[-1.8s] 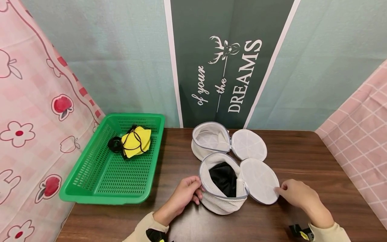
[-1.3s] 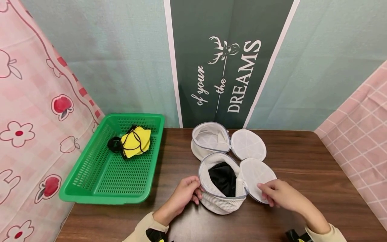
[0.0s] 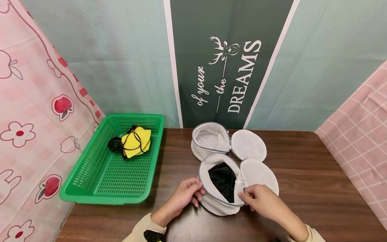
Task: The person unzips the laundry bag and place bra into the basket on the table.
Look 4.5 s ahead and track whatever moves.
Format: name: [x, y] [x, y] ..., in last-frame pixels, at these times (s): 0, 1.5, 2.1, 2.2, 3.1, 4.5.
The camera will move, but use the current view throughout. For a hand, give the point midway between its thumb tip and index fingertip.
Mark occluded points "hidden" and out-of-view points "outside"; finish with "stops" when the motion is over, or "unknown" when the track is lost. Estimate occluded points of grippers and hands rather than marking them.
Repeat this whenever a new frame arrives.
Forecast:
left hand: [207, 189] [215, 183] [229, 167] [228, 171] [227, 180] [227, 177]

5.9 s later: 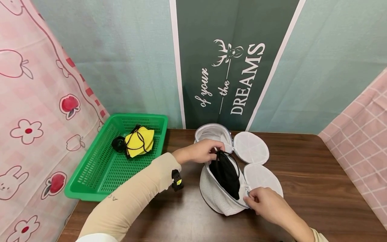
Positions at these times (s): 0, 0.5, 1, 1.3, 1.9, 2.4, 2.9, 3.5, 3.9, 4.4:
black bra: [226, 173] [226, 167] [228, 159] [229, 154] [223, 138] [205, 127] [186, 128] [161, 138] [142, 142] [131, 152]
left hand: [225, 158] [221, 150] [224, 142] [222, 135] [211, 123] [190, 114] [171, 116] [144, 127] [125, 134] [116, 146]

